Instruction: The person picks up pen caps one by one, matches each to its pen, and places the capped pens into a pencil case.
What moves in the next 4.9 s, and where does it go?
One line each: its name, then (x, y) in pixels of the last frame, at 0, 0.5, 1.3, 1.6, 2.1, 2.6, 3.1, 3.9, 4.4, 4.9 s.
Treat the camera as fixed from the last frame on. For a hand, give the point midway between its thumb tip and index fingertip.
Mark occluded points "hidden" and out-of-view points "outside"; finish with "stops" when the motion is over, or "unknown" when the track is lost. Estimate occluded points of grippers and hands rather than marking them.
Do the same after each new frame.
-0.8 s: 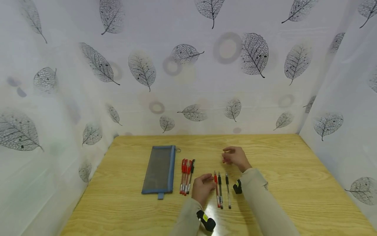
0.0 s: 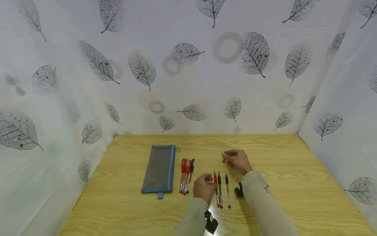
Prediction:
red gel pen: (216, 189) (215, 190) (217, 190) (215, 189) (214, 190) (213, 189) (210, 188) (205, 183) stops

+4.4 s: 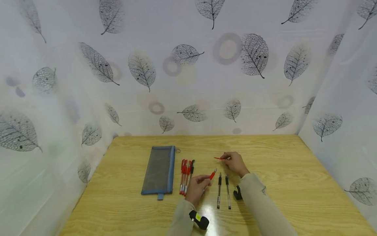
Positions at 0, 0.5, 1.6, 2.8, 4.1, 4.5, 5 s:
red pen cap: (219, 158) (219, 161) (215, 166) (213, 171) (213, 175) (213, 169) (209, 164)
right hand: (221, 160) (221, 161) (219, 162) (214, 167) (215, 170) (213, 168) (209, 164)

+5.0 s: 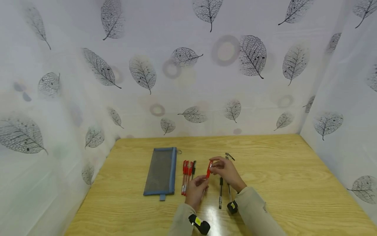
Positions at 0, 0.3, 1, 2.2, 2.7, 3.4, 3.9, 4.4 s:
red gel pen: (206, 182) (204, 180) (201, 177) (196, 176) (199, 176) stops
red pen cap: (210, 165) (207, 163) (202, 162) stops
left hand: (208, 179) (206, 179) (201, 179) (199, 176) (202, 176) (214, 182) (218, 184) (219, 185)
right hand: (209, 164) (206, 162) (202, 161) (200, 163) (203, 162) (216, 156) (227, 155) (230, 158)

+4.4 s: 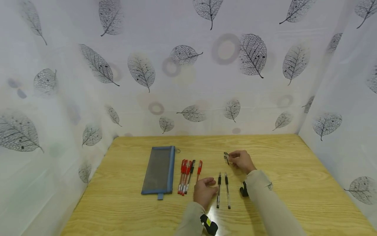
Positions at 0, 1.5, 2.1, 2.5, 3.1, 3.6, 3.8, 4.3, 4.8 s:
black pen cap: (227, 159) (227, 159) (230, 157) (232, 155) (232, 156) (229, 158) (226, 161) (223, 166) (223, 167)
right hand: (229, 158) (228, 159) (229, 157) (231, 155) (230, 156) (227, 158) (225, 160) (222, 164) (223, 164)

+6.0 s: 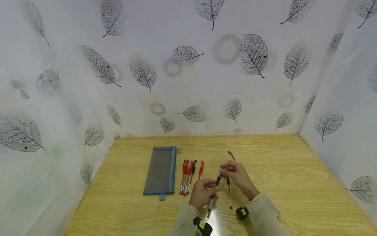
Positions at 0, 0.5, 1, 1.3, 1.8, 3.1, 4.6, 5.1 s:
black gel pen: (214, 194) (214, 196) (216, 196) (216, 196) (217, 194) (209, 182) (198, 177) (198, 177)
black pen cap: (221, 173) (221, 174) (222, 174) (222, 174) (224, 173) (210, 166) (201, 164) (201, 164)
left hand: (219, 185) (219, 188) (221, 189) (221, 189) (222, 186) (209, 182) (211, 180) (227, 184)
right hand: (220, 169) (220, 172) (223, 175) (223, 176) (223, 172) (210, 163) (211, 159) (227, 152)

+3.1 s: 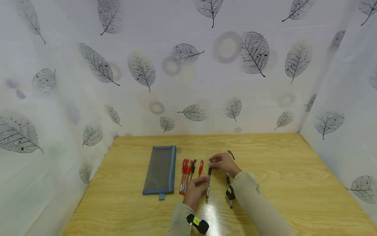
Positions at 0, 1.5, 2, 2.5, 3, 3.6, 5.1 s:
black gel pen: (209, 182) (198, 177) stops
black pen cap: (210, 165) (201, 163) stops
black gel pen: (230, 189) (230, 189) (230, 189) (230, 189) (237, 189) (233, 191) (220, 190)
left hand: (209, 182) (211, 180) (227, 184) (238, 183) (231, 185) (229, 186) (220, 186)
right hand: (209, 162) (211, 159) (227, 151) (237, 152) (238, 152) (241, 152) (230, 153)

